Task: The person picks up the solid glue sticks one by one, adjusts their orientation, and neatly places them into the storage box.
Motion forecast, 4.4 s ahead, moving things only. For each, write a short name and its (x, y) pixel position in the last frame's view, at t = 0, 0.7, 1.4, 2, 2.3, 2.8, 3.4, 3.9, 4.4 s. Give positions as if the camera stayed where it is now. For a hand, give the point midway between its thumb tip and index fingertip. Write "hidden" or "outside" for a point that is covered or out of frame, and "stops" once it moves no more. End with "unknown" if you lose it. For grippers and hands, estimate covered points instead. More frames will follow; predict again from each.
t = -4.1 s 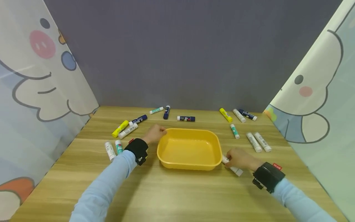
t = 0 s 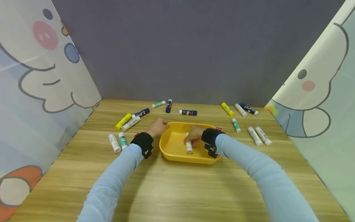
white glue stick: (189, 144) (181, 143) (169, 143) stops
right hand: (187, 144) (185, 142) (187, 128) (219, 113) (228, 112) (236, 118) (239, 123) (237, 123) (236, 123)

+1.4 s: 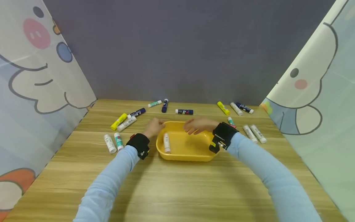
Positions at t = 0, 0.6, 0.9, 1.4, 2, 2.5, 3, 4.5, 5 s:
green and white glue stick: (231, 123) (231, 123) (231, 123) (231, 123) (232, 124) (231, 123) (231, 123) (193, 125) (184, 131)
right hand: (184, 128) (215, 112) (224, 111) (232, 117) (235, 122) (232, 122) (232, 121) (192, 121) (183, 126)

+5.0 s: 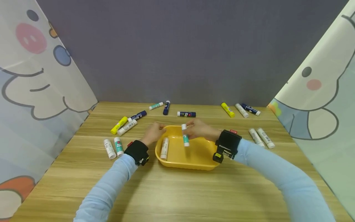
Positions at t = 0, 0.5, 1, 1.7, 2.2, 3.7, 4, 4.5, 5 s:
green and white glue stick: (185, 136) (177, 148) (171, 152) stops
right hand: (183, 131) (180, 138) (178, 141) (186, 130) (210, 119) (255, 133) (255, 140) (253, 140) (247, 135)

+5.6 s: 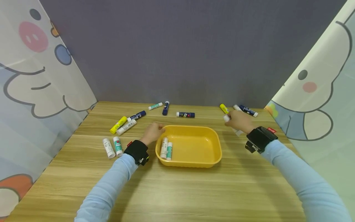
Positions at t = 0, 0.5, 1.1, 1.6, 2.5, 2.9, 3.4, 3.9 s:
white glue stick: (234, 125) (204, 121) (184, 136) (179, 146) (178, 148) stops
right hand: (229, 124) (198, 116) (177, 134) (175, 144) stops

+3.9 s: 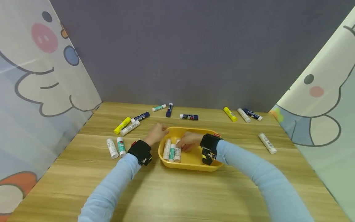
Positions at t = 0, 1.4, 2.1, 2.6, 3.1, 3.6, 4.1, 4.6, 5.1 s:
white glue stick: (267, 143) (267, 143) (267, 143) (267, 143) (268, 143) (267, 143) (258, 133) (228, 121) (199, 122)
right hand: (177, 148) (214, 123) (250, 123) (262, 131) (266, 142) (266, 142) (255, 130) (227, 114) (198, 115)

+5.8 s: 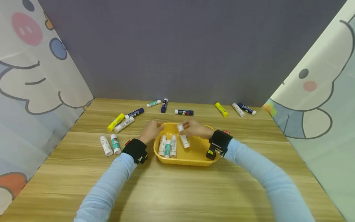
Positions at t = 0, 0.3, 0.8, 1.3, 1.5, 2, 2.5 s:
white glue stick: (184, 136) (182, 140) (182, 145) stops
right hand: (180, 131) (177, 134) (177, 140) (177, 142) (178, 141) (180, 138) (195, 108)

